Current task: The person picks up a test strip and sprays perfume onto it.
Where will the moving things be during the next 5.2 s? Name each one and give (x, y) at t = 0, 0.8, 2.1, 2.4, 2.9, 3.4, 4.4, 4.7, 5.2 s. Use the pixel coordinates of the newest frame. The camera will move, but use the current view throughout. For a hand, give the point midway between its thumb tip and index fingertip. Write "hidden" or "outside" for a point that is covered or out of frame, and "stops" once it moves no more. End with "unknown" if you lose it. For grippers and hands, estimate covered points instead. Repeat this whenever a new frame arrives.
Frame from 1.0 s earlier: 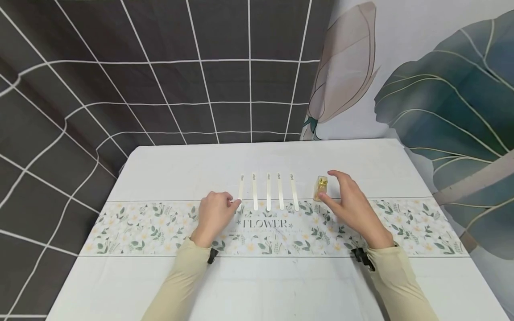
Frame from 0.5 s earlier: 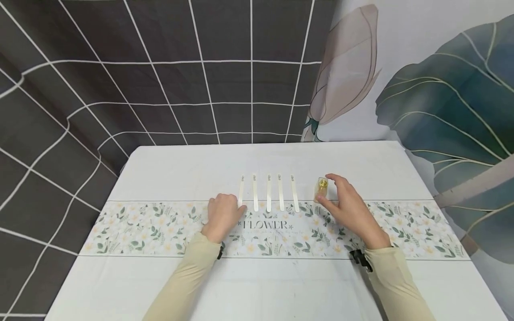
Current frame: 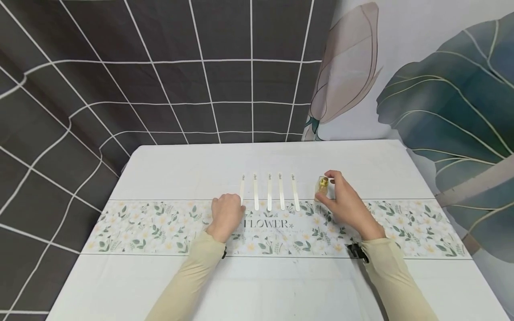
small glass perfume bottle: (322, 188) (322, 188) (336, 157) (327, 155) (324, 156) (317, 157) (328, 167) (323, 167) (321, 171)
white paper test strip: (242, 192) (244, 190) (247, 162) (251, 161) (250, 161) (258, 161) (254, 167) (259, 169) (262, 170)
left hand: (244, 209) (240, 201) (241, 179) (241, 179) (241, 180) (247, 182) (241, 189) (245, 192) (248, 193)
right hand: (326, 185) (326, 185) (339, 147) (331, 146) (326, 147) (315, 146) (325, 158) (321, 160) (317, 161)

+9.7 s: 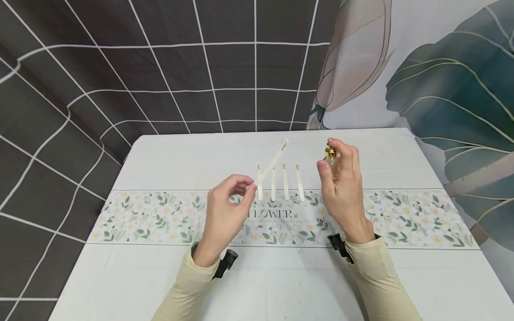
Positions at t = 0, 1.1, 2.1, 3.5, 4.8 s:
white paper test strip: (272, 162) (270, 161) (272, 162) (254, 151) (247, 170)
left hand: (257, 186) (257, 185) (259, 185) (246, 176) (250, 183)
right hand: (329, 149) (327, 149) (325, 150) (339, 148) (351, 142)

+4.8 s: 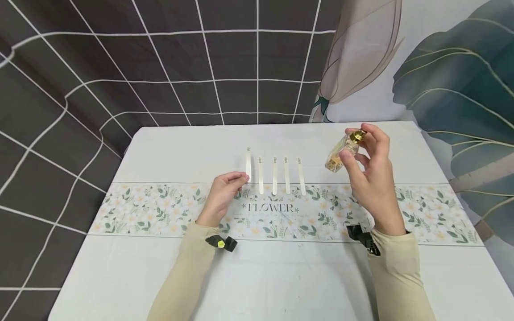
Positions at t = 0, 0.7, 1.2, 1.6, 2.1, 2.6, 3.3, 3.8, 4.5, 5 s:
small glass perfume bottle: (343, 152) (339, 153) (338, 154) (335, 155) (333, 163) (330, 168) stops
left hand: (251, 177) (251, 185) (250, 188) (249, 187) (261, 192) (263, 188) (262, 190) (263, 190) (264, 192) (262, 186)
right hand: (356, 137) (351, 139) (349, 140) (341, 146) (338, 152) (334, 157) stops

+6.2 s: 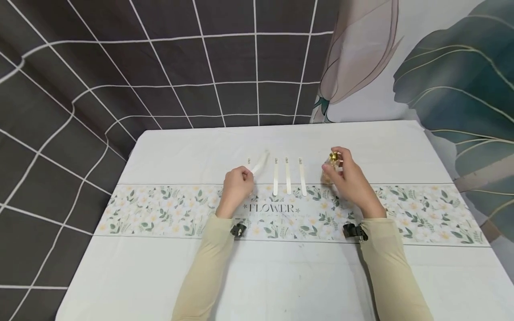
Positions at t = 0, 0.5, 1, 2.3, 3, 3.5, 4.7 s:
small glass perfume bottle: (330, 167) (341, 145) stops
white paper test strip: (259, 164) (261, 143) (265, 137) (279, 143) stops
left hand: (254, 176) (255, 163) (257, 165) (267, 171) stops
right hand: (333, 155) (347, 125) (336, 124) stops

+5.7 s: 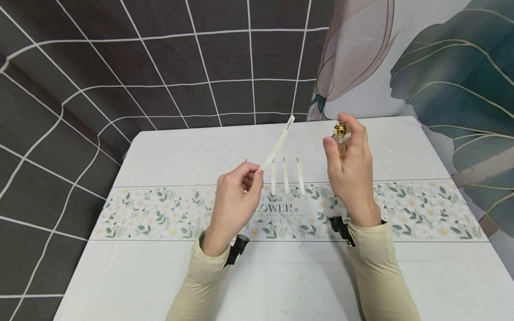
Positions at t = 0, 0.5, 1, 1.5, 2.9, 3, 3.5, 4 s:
white paper test strip: (279, 143) (279, 144) (279, 143) (280, 144) (275, 135) (271, 135) (273, 145) (264, 169)
right hand: (339, 124) (338, 125) (337, 125) (337, 125) (344, 125) (346, 125) (347, 130) (343, 136)

